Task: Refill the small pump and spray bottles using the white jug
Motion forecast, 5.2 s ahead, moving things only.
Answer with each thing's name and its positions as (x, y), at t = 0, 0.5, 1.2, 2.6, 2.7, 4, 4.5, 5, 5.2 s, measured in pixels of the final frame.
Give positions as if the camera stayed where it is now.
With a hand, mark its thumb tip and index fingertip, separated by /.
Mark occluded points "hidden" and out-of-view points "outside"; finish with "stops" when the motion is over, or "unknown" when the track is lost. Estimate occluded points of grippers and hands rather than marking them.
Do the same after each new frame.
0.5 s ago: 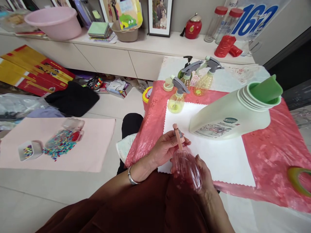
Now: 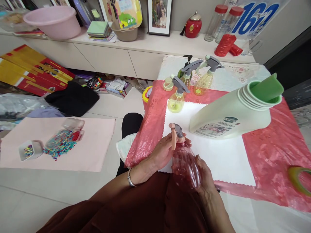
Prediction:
clear pink spray bottle: (185, 163) (183, 156) (182, 150) (181, 149) (180, 148) hidden hidden (203, 90) (204, 90)
left hand: (183, 137)/(186, 137) (169, 127)/(178, 131) (172, 125)/(174, 128) (169, 123)/(179, 128) (169, 123)/(176, 127) (171, 137)/(178, 132) (171, 139)/(178, 133) stops

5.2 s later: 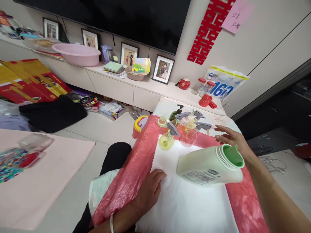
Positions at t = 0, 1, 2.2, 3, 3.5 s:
left hand: (158, 182)/(167, 177) (164, 182)/(167, 179) (167, 194)/(157, 213) unknown
right hand: (214, 136)/(214, 127) (224, 226)/(216, 221) (190, 208)/outside (187, 206)/(178, 230) (187, 206)/(177, 231)

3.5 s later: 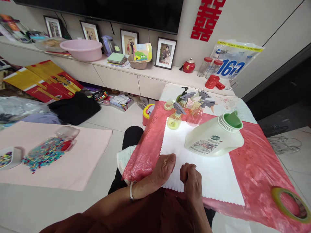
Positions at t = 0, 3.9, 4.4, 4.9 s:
small round yellow bottle: (174, 121) (173, 155) (174, 155) (176, 155)
grey and pale green spray head: (178, 108) (181, 153) (192, 152) (184, 113)
left hand: (174, 154)/(170, 170) (183, 159)/(178, 155) unknown
right hand: (193, 163)/(186, 181) (175, 153)/(176, 146) (181, 150)/(180, 141) (179, 114)/(177, 106)

